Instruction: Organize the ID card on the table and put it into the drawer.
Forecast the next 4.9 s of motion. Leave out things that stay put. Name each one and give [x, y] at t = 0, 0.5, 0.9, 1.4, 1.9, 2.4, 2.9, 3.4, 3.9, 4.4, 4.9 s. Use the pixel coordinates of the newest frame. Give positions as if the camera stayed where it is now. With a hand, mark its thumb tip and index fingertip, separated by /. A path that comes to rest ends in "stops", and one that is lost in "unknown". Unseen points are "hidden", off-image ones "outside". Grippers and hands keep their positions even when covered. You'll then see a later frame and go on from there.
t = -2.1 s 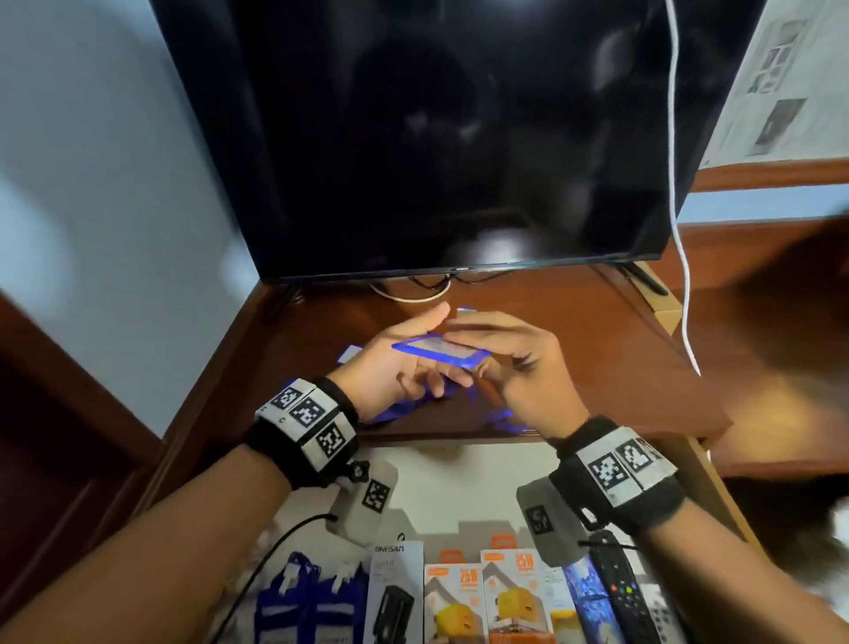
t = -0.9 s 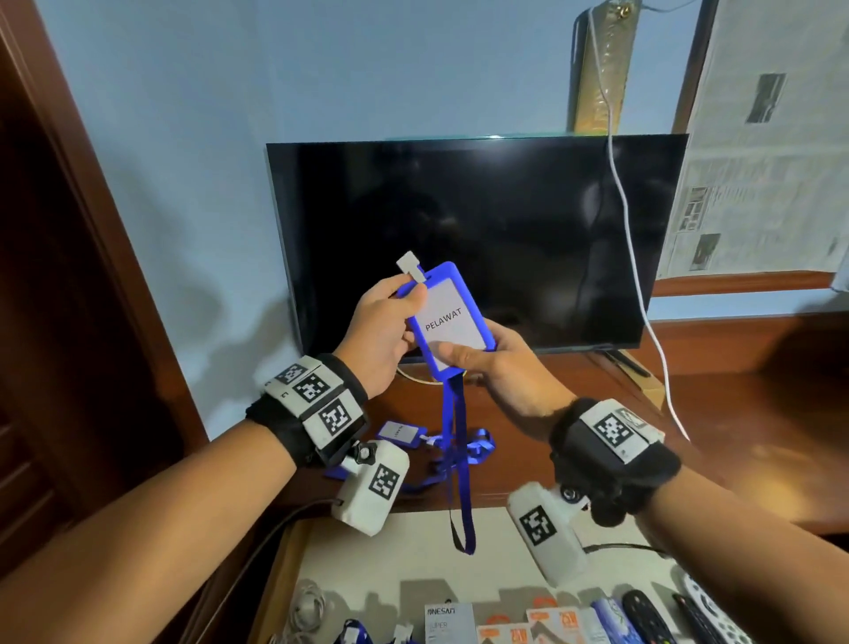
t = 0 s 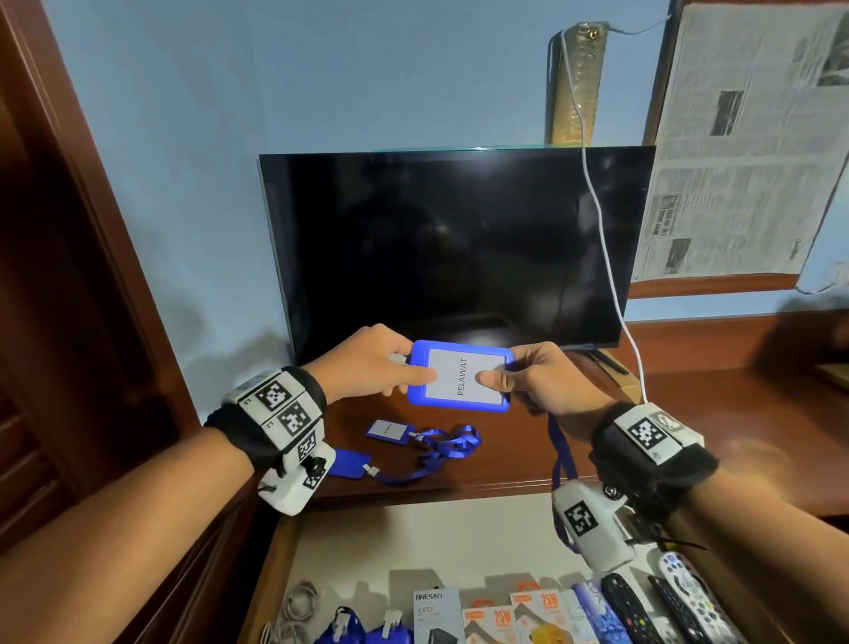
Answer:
blue ID card holder with lanyard: [460, 376] [441, 390] [441, 374] [484, 477] [502, 475] [493, 392] [423, 360] [426, 542] [395, 523] [380, 397] [327, 440]
left hand: [437, 371]/[431, 371] [418, 367]/[407, 370] [410, 354]/[401, 356] [440, 429]/[456, 417] [458, 406]/[472, 406] [455, 363]/[455, 362] [402, 355]/[401, 373] [410, 493]/[400, 497] [387, 489]/[383, 492] [376, 412]/[394, 393] [333, 455]/[342, 443]
right hand: [481, 373]/[478, 382] [467, 393]/[461, 393] [470, 423]/[486, 449] [454, 405]/[475, 419] [480, 383]/[514, 416] [480, 398]/[488, 403] [411, 407]/[427, 434] [455, 445]/[459, 463] [420, 468]/[436, 496] [403, 430]/[408, 408] [341, 469]/[343, 487]

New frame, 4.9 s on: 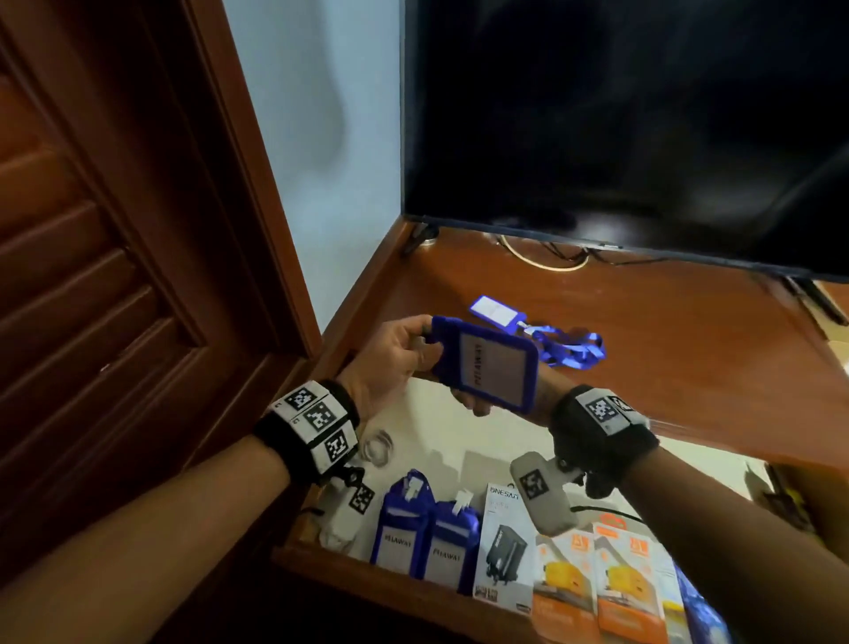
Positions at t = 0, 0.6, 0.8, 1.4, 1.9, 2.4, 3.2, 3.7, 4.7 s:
blue ID card holder with lanyard: [486, 364] [387, 491] [388, 498] [393, 513] [430, 501] stops
blue ID card holder with lanyard: [442, 335] [442, 335] [442, 335] [464, 359] [483, 379] [522, 361] [475, 265] [554, 286] [551, 329]
left hand: [447, 343]/[458, 329] [396, 483]/[403, 472] [400, 494]/[406, 489] [408, 504]/[407, 491] [443, 443]/[451, 410] [522, 370]/[507, 367] [485, 261]/[483, 249] [562, 285]/[570, 270] [566, 332]/[562, 326]
right hand: [455, 364]/[451, 383] [456, 369]/[465, 355] [435, 379]/[452, 335] [486, 397]/[482, 378] [514, 390]/[509, 393] [537, 364]/[535, 360] [625, 376]/[625, 391] [647, 267]/[610, 269] [654, 254]/[688, 300]

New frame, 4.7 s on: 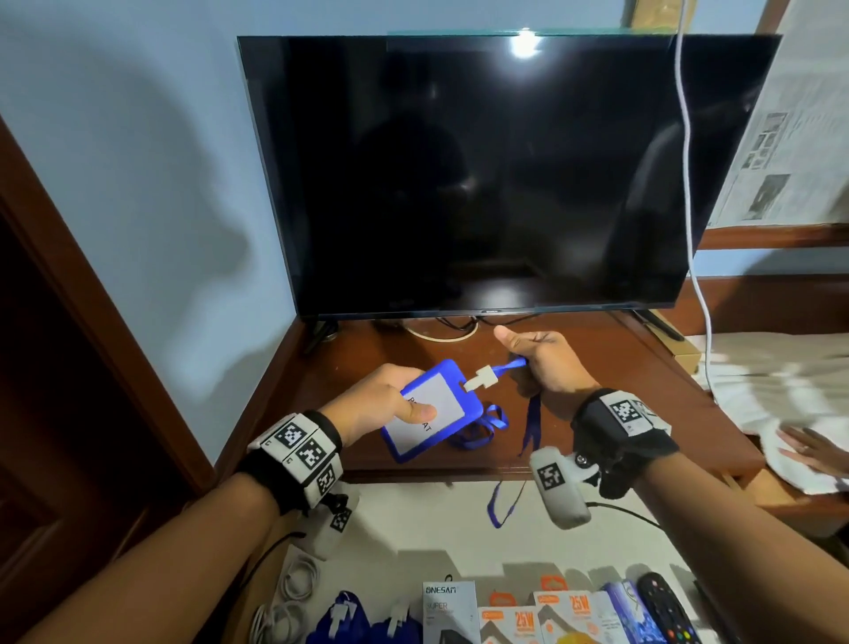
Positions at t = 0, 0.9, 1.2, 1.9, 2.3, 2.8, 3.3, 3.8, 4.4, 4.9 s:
blue ID card holder with lanyard: [430, 410] [422, 364] [452, 333] [454, 405] [449, 374] [461, 371] [449, 334] [454, 365] [461, 471] [461, 374]
left hand: [436, 413]/[436, 406] [432, 361]/[435, 345] [454, 324]/[456, 312] [435, 398]/[409, 381] [427, 369]/[418, 366] [432, 382]/[429, 386] [423, 348]/[421, 350] [428, 375]/[416, 384] [429, 446]/[430, 452] [430, 378]/[441, 368]
right hand: [493, 328]/[529, 361] [495, 322]/[496, 341] [456, 313]/[443, 310] [429, 376]/[434, 388] [450, 360]/[450, 372] [457, 346]/[461, 357] [469, 358]/[466, 379] [450, 387]/[446, 405] [446, 412]/[472, 432] [450, 404]/[455, 410]

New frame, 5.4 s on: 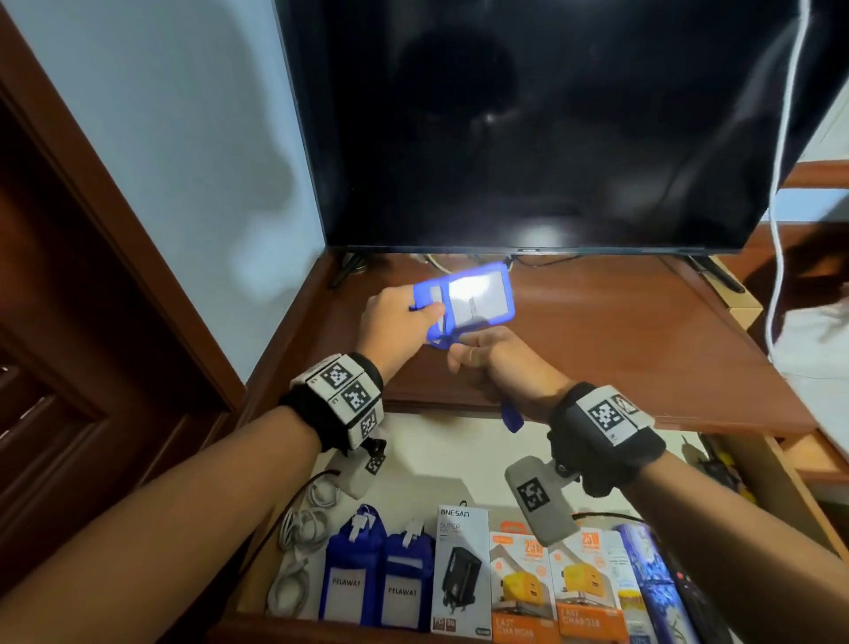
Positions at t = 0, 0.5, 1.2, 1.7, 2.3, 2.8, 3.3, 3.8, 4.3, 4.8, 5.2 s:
blue ID card holder with lanyard: [464, 301] [466, 482] [500, 414] [432, 450] [400, 553] [407, 580] stops
blue ID card holder with lanyard: [426, 331] [426, 331] [426, 331] [426, 331] [426, 331] [444, 345] [458, 369] [458, 381] [476, 383] [512, 376] [533, 374]
left hand: [439, 305]/[434, 311] [440, 452]/[438, 454] [463, 418]/[468, 401] [398, 450]/[402, 445] [400, 525]/[388, 513] [415, 545]/[417, 529] [454, 444]/[451, 430] [453, 401]/[455, 397] [448, 387]/[449, 382] [504, 374]/[502, 345] [544, 363]/[537, 350]
right hand: [456, 349]/[461, 369] [455, 416]/[476, 430] [515, 431]/[479, 429] [432, 437]/[437, 445] [424, 374]/[439, 330] [436, 404]/[466, 354] [482, 418]/[481, 389] [494, 407]/[485, 401] [526, 430]/[508, 414] [508, 356]/[512, 353] [540, 341]/[561, 339]

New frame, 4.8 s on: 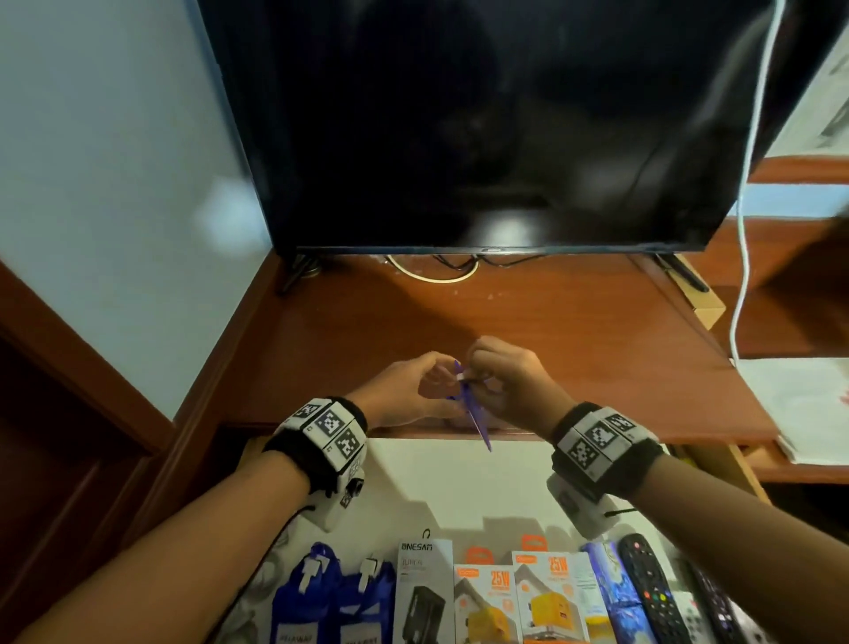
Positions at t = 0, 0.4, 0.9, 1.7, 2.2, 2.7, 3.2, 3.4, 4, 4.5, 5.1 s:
blue ID card holder with lanyard: [472, 409] [487, 412] [453, 468] [371, 447] [380, 431] [399, 386] [411, 432] [414, 438] [423, 422] [422, 390] [426, 411]
left hand: [464, 407]/[462, 371] [506, 399]/[498, 384] [498, 449]/[514, 427] [401, 430]/[420, 417] [391, 401]/[404, 381] [381, 353]/[376, 339] [381, 424]/[402, 384] [386, 435]/[369, 432] [386, 407]/[374, 429] [379, 384]/[382, 402] [403, 414]/[372, 433]
right hand: [468, 384]/[472, 383] [502, 373]/[525, 373] [555, 419]/[559, 423] [486, 445]/[466, 381] [393, 389]/[397, 389] [386, 393]/[379, 396] [398, 435]/[419, 454] [404, 437]/[406, 449] [418, 413]/[459, 444] [421, 447]/[439, 476] [419, 442]/[411, 475]

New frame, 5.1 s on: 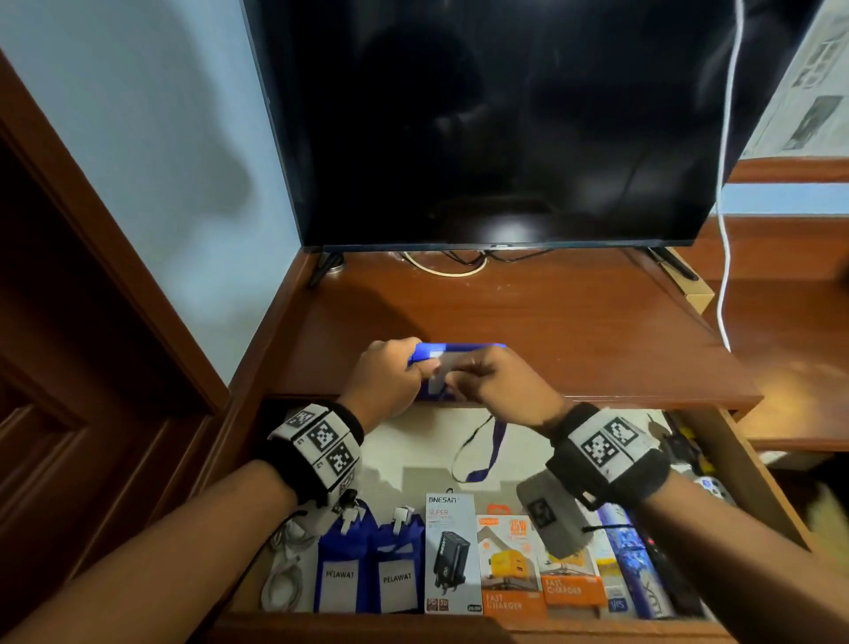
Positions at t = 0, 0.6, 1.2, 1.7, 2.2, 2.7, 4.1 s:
blue ID card holder with lanyard: [455, 361] [440, 466] [415, 387] [383, 381] [412, 487] [404, 462] [354, 549]
left hand: [438, 359]/[414, 374] [416, 432]/[422, 436] [377, 376]/[389, 378] [352, 380]/[361, 381] [387, 465]/[379, 475] [374, 444]/[384, 442] [349, 519]/[344, 523]
right hand: [453, 377]/[449, 400] [445, 410]/[473, 432] [418, 408]/[423, 414] [382, 431]/[380, 451] [395, 438]/[413, 453] [395, 416]/[395, 437] [515, 567]/[526, 585]

